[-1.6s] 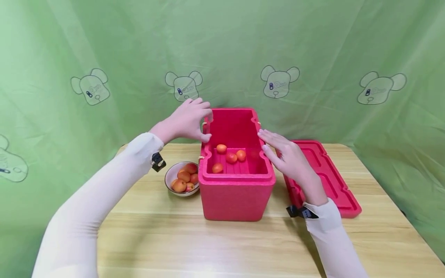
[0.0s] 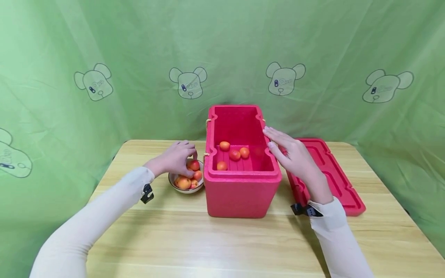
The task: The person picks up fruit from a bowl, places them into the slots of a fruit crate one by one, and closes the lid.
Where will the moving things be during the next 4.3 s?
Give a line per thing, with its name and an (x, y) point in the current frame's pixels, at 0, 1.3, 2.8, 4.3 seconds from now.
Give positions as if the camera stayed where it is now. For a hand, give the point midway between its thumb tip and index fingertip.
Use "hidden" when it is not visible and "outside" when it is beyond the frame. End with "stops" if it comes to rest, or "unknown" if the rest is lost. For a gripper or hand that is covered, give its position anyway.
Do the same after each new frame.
red-orange apricot: (195, 165) (195, 165) (191, 136) (222, 117)
left hand: (206, 167) (206, 165) (201, 137) (231, 118)

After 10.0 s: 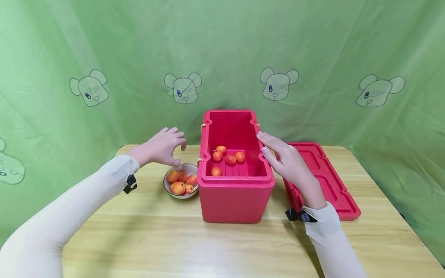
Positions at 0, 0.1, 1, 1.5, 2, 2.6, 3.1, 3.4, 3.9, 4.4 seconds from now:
orange apricot: (173, 176) (173, 176) (173, 176) (174, 175) (174, 175) (174, 175) (175, 175) (176, 171) (177, 158) (182, 139)
left hand: (193, 156) (191, 158) (187, 174) (186, 177) (186, 177) (187, 178) (188, 176) (188, 172) (190, 159) (193, 140)

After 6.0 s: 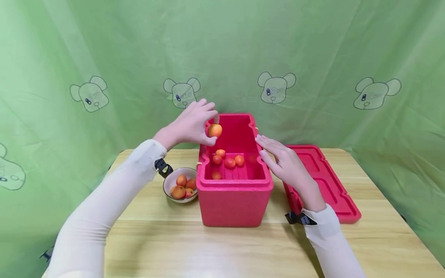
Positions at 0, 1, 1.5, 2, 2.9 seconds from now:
orange apricot: hidden (218, 140) (217, 141) (225, 165) (225, 165)

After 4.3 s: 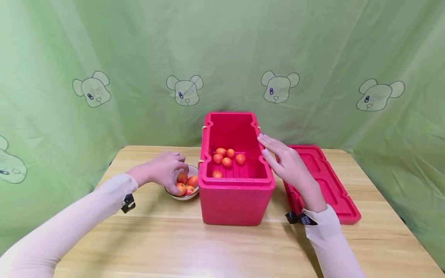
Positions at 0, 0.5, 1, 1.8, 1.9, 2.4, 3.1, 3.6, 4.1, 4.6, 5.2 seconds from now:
yellow-orange apricot: (180, 188) (180, 186) (181, 181) (183, 180) (183, 180) (182, 178) (181, 155) (185, 139) (202, 131) (216, 125) (230, 135)
left hand: (195, 184) (195, 185) (194, 181) (195, 181) (194, 181) (193, 179) (193, 157) (196, 141) (213, 133) (227, 127) (239, 136)

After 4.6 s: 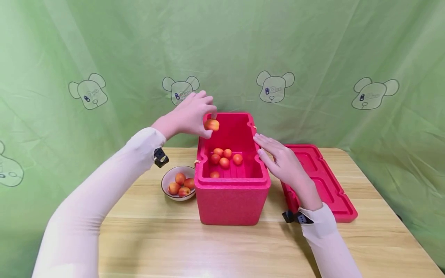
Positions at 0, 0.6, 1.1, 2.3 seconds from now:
yellow-orange apricot: (212, 125) (226, 134) (225, 139) (240, 174)
left hand: (223, 127) (235, 136) (235, 140) (216, 128)

